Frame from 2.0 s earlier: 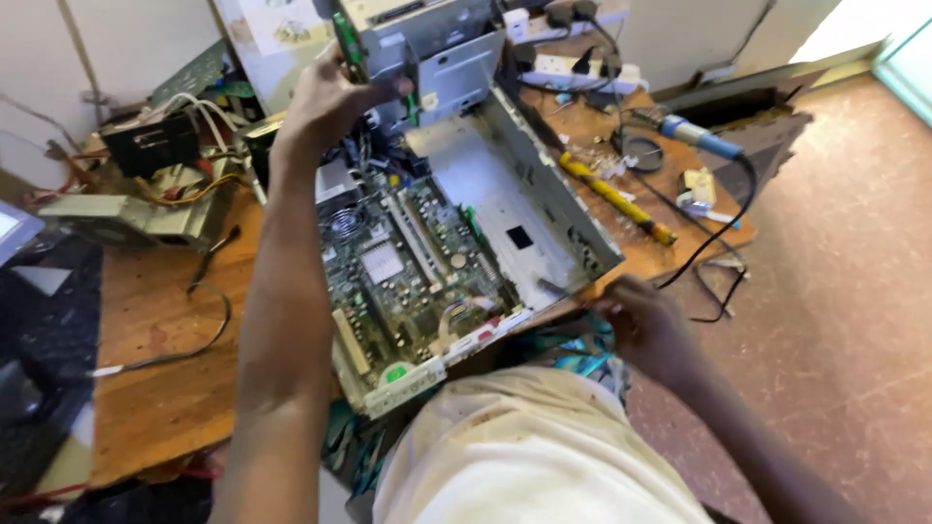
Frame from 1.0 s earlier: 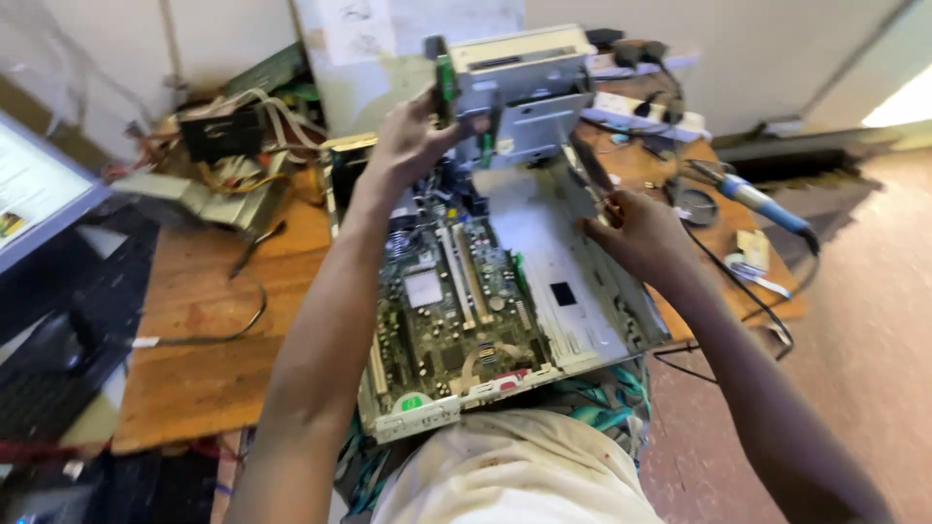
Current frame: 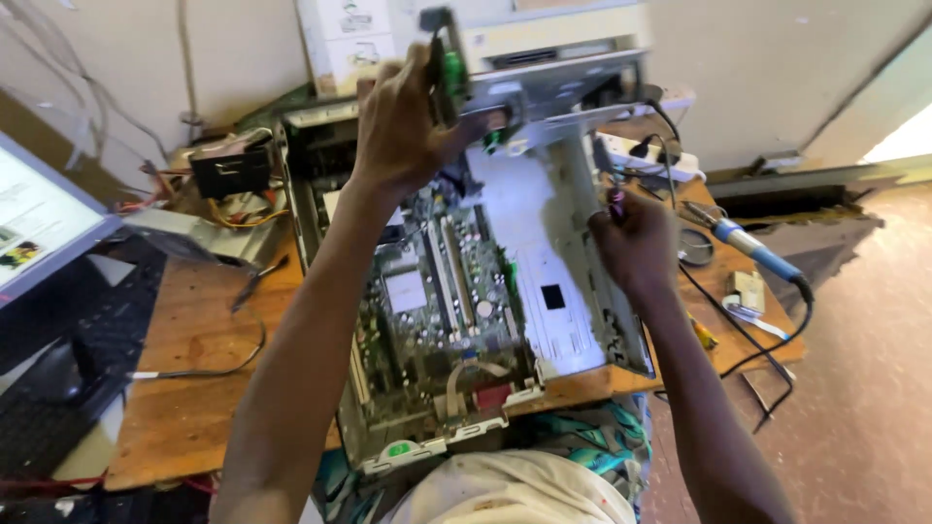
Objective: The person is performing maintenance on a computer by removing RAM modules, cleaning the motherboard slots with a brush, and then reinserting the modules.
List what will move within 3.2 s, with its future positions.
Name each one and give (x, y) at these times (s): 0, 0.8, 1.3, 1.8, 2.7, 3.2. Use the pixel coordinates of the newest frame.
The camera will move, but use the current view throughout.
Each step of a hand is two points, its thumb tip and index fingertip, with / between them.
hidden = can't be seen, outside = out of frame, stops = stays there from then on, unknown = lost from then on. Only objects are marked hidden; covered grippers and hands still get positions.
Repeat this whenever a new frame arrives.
open desktop computer case: (466, 255) (452, 216) (433, 234) (427, 235) (417, 237) (410, 239)
small grey and pink hand tool: (610, 186) (567, 287) (542, 346) (536, 341) (518, 339) (562, 313)
left hand: (503, 124)/(444, 72) (541, 178)/(505, 62) (569, 181)/(516, 67) unknown
right hand: (599, 223)/(596, 224) (640, 253)/(667, 235) (573, 381)/(567, 360) (580, 370)/(560, 351) (531, 347)/(524, 331) (544, 332)/(539, 325)

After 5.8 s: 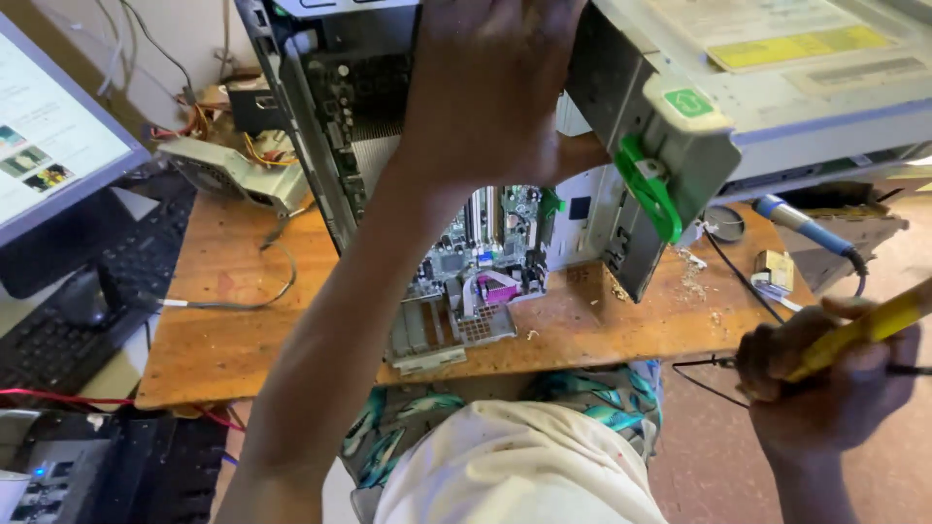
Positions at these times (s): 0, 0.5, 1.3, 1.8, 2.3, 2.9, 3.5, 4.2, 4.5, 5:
yellow-handled brush: (881, 320) (605, 306) (639, 382) (681, 267) (653, 343) (721, 261) (734, 292) (608, 333) (569, 383) (833, 278)
small grey and pink hand tool: (903, 370) (682, 344) (757, 397) (723, 345) (725, 376) (831, 337) (823, 349) (716, 368) (671, 384) (914, 389)
right hand: (845, 341)/(824, 316) (680, 363)/(670, 327) (763, 408)/(718, 369) (718, 372)/(713, 335) (729, 408)/(713, 409) (777, 349)/(751, 334) (750, 362)/(730, 328) (675, 387)/(641, 347) (670, 415)/(637, 393) (843, 350)/(839, 298)

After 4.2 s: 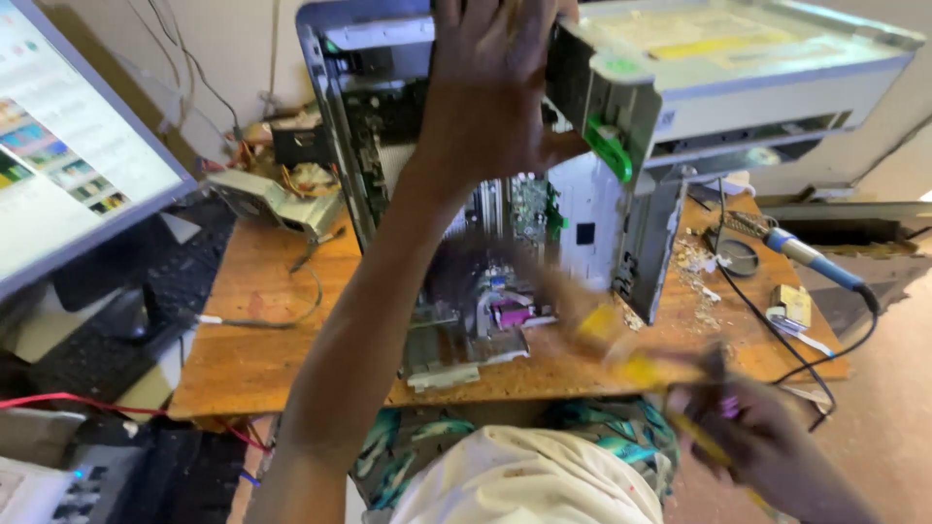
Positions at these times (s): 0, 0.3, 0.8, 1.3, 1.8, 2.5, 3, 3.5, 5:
open desktop computer case: (502, 182) (496, 172) (502, 177) (504, 189) (509, 189) (516, 184) (522, 190) (528, 190) (488, 178)
yellow-handled brush: (612, 342) (575, 395) (822, 289) (704, 298) (728, 356) (701, 451) (800, 389) (739, 370) hidden
small grey and pink hand tool: (722, 386) (680, 405) (924, 411) (744, 326) (814, 373) (834, 522) (890, 451) (805, 412) hidden
left hand: (623, 130)/outside (633, 116)/outside (623, 127)/outside (634, 121)/(563, 29) (629, 117)/outside (620, 114)/(565, 53) (661, 115)/(581, 18) (659, 121)/(582, 23) (623, 121)/(548, 3)
right hand: (681, 403)/(648, 364) (679, 436)/(646, 414) (849, 370)/(845, 320) (722, 345)/(720, 312) (779, 385)/(739, 367) outside/(761, 515) (859, 468)/(836, 444) (786, 429)/(761, 409) (648, 205)/(657, 211)

